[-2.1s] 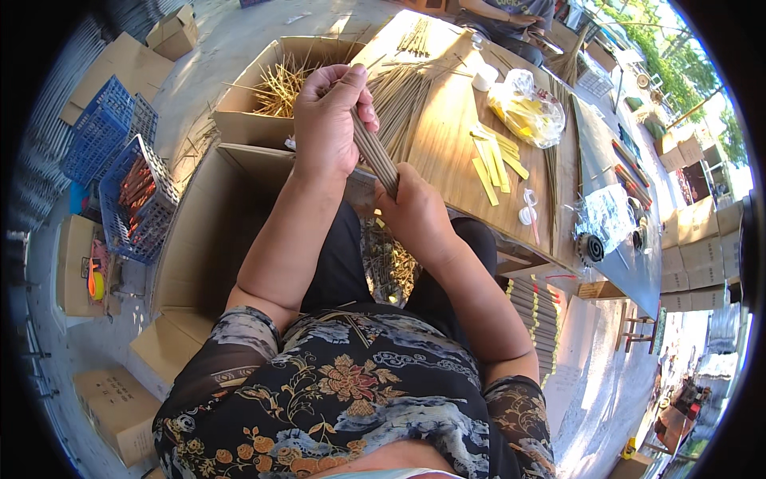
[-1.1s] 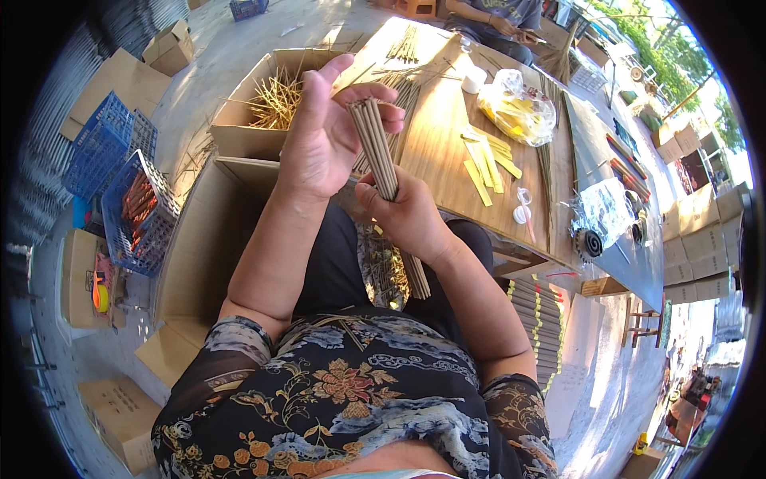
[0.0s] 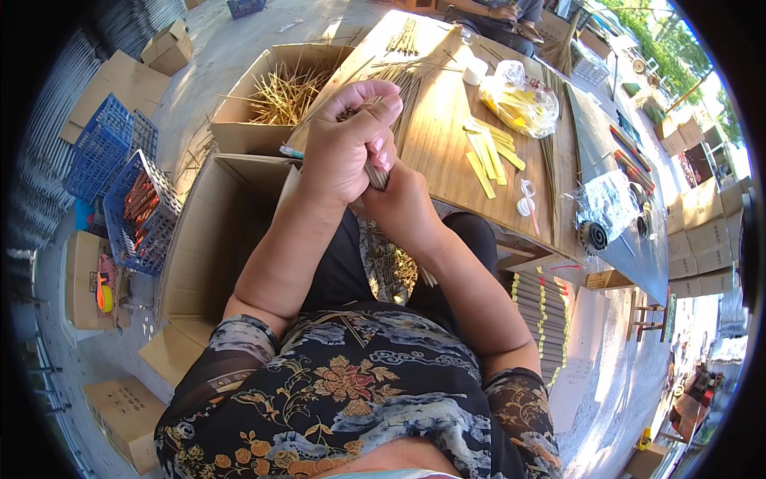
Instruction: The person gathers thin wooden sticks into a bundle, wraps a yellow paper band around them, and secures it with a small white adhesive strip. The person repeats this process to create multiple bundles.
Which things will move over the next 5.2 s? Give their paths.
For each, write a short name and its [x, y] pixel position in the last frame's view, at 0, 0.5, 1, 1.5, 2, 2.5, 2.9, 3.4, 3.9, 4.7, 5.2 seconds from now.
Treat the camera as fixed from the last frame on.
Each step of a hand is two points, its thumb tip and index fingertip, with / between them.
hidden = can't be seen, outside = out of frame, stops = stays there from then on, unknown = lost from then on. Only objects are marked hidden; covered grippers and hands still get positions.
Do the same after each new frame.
bundle of thin wooden sticks: [379, 180] [389, 177] [376, 178] [395, 169] [399, 182] [404, 166] [418, 159] [450, 106] [465, 73] [469, 89] [457, 109]
left hand: [394, 100]/[397, 92] [398, 126]/[381, 98] [397, 105]/[392, 105] [435, 108]/[414, 77] [427, 104]/[439, 95] [458, 147]/[422, 100] [477, 116]/[471, 95] [492, 98]/[479, 86] [516, 52]/[501, 42] [514, 75]/[500, 61] [511, 48]/[502, 43]
right hand: [361, 189]/[362, 180] [368, 179]/[372, 167] [350, 181]/[355, 159] [371, 175]/[375, 160] [375, 192]/[377, 173] [385, 182]/[393, 164] [392, 161]/[403, 140] [418, 125]/[428, 105] [427, 76]/[442, 62] [429, 97]/[439, 87] [413, 121]/[429, 88]

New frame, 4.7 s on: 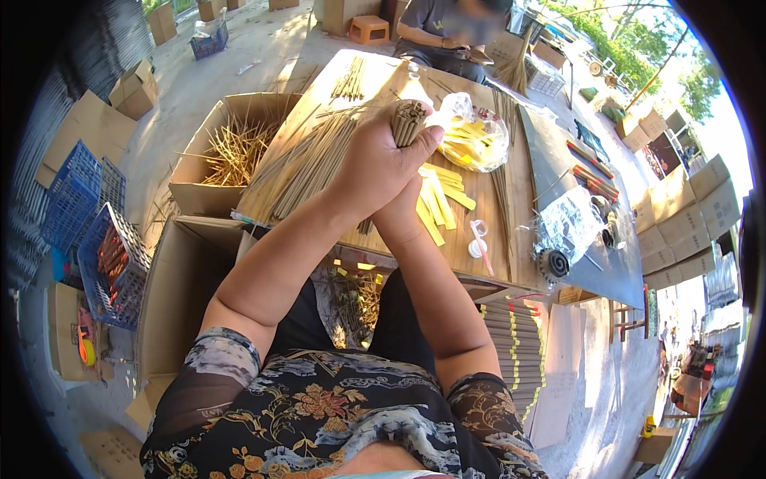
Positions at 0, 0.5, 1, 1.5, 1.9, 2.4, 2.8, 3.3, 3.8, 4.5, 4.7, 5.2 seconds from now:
bundle of thin wooden sticks: [396, 150] [375, 184] [362, 212] [350, 229] [385, 232] [306, 346] [296, 348] [299, 336] [271, 311] [271, 331] [274, 339] [280, 356]
yellow paper strip: [429, 222] [429, 222] [429, 222] [429, 222] [429, 222] [429, 222] [429, 222] [429, 222] [401, 228] [397, 240] [396, 243] [387, 306]
yellow paper strip: [432, 202] [432, 202] [432, 202] [432, 202] [432, 202] [432, 202] [432, 202] [432, 202] [411, 212] [402, 220] [396, 227] [402, 237]
left hand: [439, 130]/[426, 114] [422, 112]/[417, 103] [381, 116]/[390, 115] [411, 152]/[406, 141] [393, 252]/[387, 231] [359, 286]/[372, 300] [337, 280]/[350, 305] [335, 277]/[342, 301] [308, 243]/[315, 267] [314, 264]/[320, 285] unknown
right hand: [358, 162]/[369, 147] [335, 199]/[352, 157] [333, 223]/[342, 227] [318, 243]/[321, 220] [354, 239]/[376, 197] [359, 267]/[358, 274] [353, 294]/[346, 268] [347, 286]/[336, 264] [393, 260]/[412, 240] [407, 255]/[410, 249] [407, 255]/[410, 252] [388, 296]/[383, 290]

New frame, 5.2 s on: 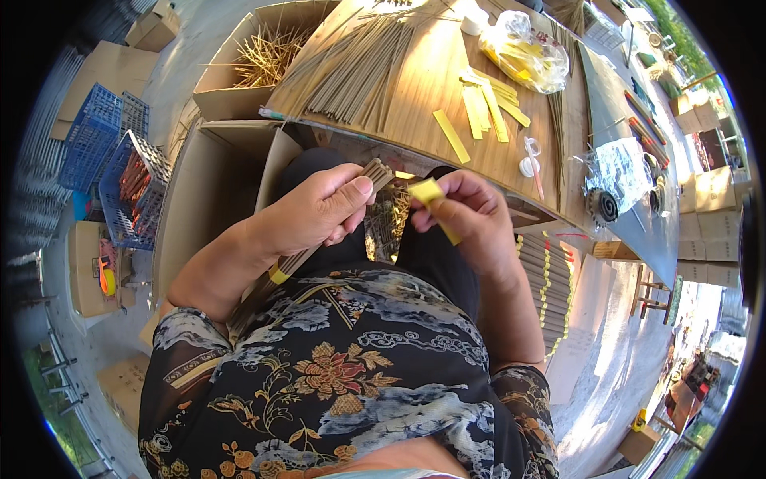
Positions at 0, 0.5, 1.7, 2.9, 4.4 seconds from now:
bundle of thin wooden sticks: [299, 254] [353, 254] [351, 258] [365, 258] [398, 288]
yellow paper strip: [433, 204] [390, 256] [371, 246] [385, 243] [398, 272]
left hand: [370, 180]/[369, 205] [374, 248]/[368, 252] [367, 249]/[377, 252] [370, 238]/[390, 250] [409, 285]/[411, 234]
right hand: [436, 192]/[430, 186] [397, 266]/[396, 258] [378, 253]/[374, 268] [387, 252]/[402, 255] [415, 292]/[407, 283]

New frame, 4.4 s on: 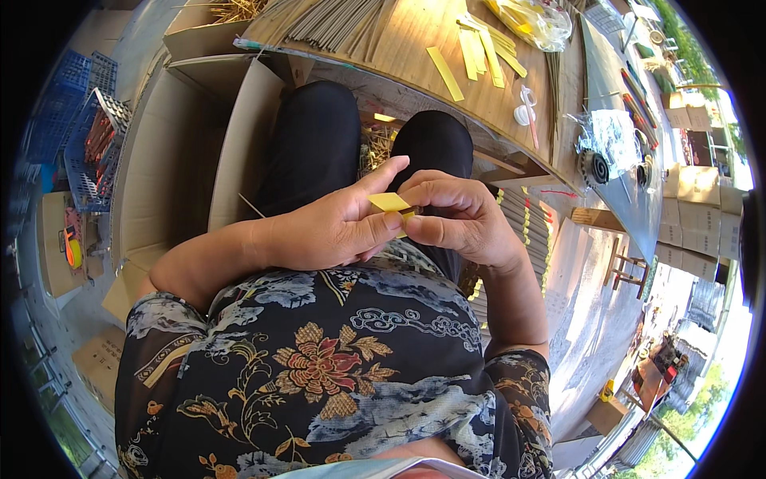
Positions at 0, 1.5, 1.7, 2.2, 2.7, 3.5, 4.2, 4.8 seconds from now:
bundle of thin wooden sticks: [389, 223] [387, 175] [384, 177] [360, 202] [348, 226] [408, 168] [392, 148] [390, 145]
yellow paper strip: [390, 204] [382, 173] [380, 174] [377, 188] [380, 206] [414, 158] [427, 131] [418, 119]
flat glue applicator stick: [530, 119] [530, 119] [530, 119] [530, 119] [530, 119] [530, 119] [550, 114] [539, 124]
left hand: [405, 218]/[402, 165] [382, 184]/[383, 165] [379, 185]/[381, 173] [365, 168]/[393, 174] [368, 177]/[405, 191] [419, 143]/[411, 171] [435, 116]/[420, 130] [423, 103]/[416, 116]
right hand: [411, 226]/[400, 216] [376, 207]/[390, 181] [381, 202]/[387, 187] [385, 209]/[395, 198] [387, 225]/[394, 179] [424, 175]/[435, 134] [551, 134]/[547, 137] [541, 132]/[538, 135]

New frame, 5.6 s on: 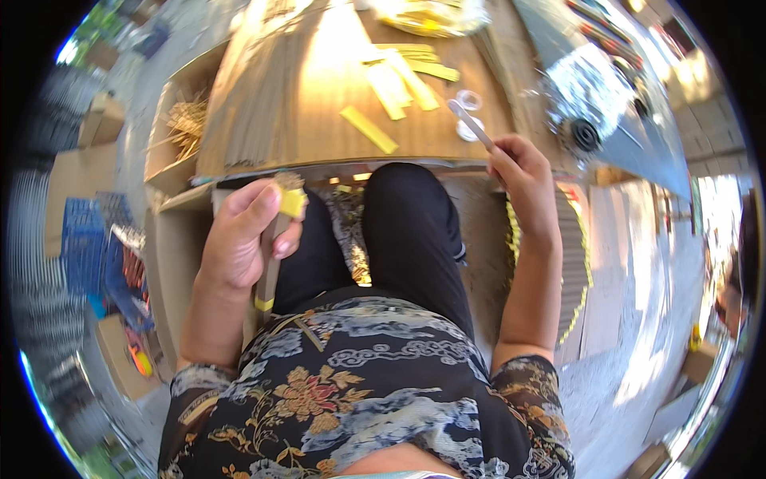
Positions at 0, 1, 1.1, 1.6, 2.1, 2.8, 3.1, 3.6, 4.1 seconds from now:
bundle of thin wooden sticks: [270, 266] [245, 294] [245, 293] [246, 295] [252, 291] [250, 287] [253, 276] [255, 266] [285, 234]
yellow paper strip: [291, 201] [252, 214] [251, 215] [257, 215] [264, 211] [261, 208] [260, 199] [269, 192] [283, 224]
flat glue applicator stick: [473, 126] [311, 201] [289, 214] [298, 215] [307, 190] [335, 175] [447, 115] [471, 114] [471, 134]
left hand: [267, 187]/[296, 200] [233, 207]/[283, 203] [234, 206]/[285, 204] [228, 200]/[281, 203] [234, 197]/[289, 193] [232, 190]/[282, 190] [231, 185]/[280, 191] [246, 181]/[278, 174] [277, 239]/[302, 205]

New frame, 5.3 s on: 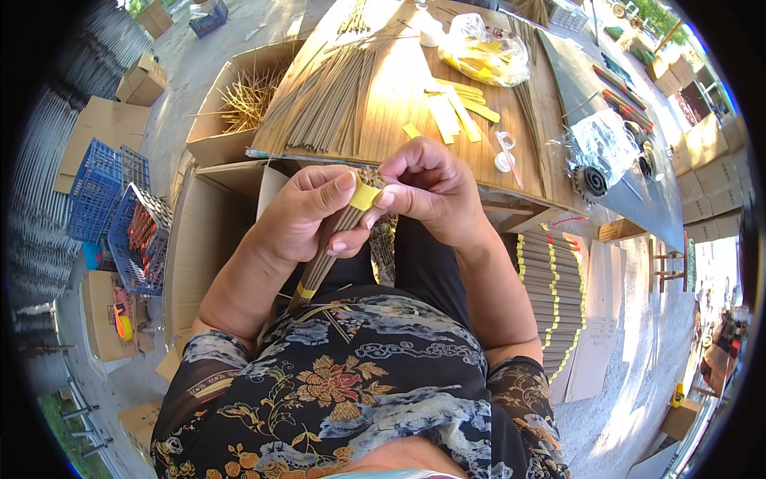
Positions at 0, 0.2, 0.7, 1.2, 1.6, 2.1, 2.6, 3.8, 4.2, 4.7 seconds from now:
bundle of thin wooden sticks: [328, 249] [309, 229] [346, 174] [346, 182] [355, 169] [360, 140] [367, 144] [321, 189] [318, 192] [338, 189]
yellow paper strip: [364, 195] [334, 144] [321, 76] [315, 83] [337, 84] [341, 64] [496, 115] [392, 309] [382, 314] [385, 289]
left hand: [338, 169]/[373, 200] [306, 124]/[368, 126] [323, 76]/[354, 77] [345, 74]/[351, 101] [368, 74]/[368, 93] [371, 59]/[363, 62] [341, 179]/[314, 114] [262, 70]/[273, 73] [274, 74]/[292, 79] [329, 139]/[323, 105]
right hand: [385, 198]/[386, 175] [386, 191]/[369, 136] [321, 192]/[332, 183] [316, 207]/[324, 187] [330, 169]/[344, 161] [352, 148]/[370, 139] [454, 91]/[428, 90] [307, 199]/[327, 193] [295, 202]/[312, 198] [312, 188]/[313, 166]

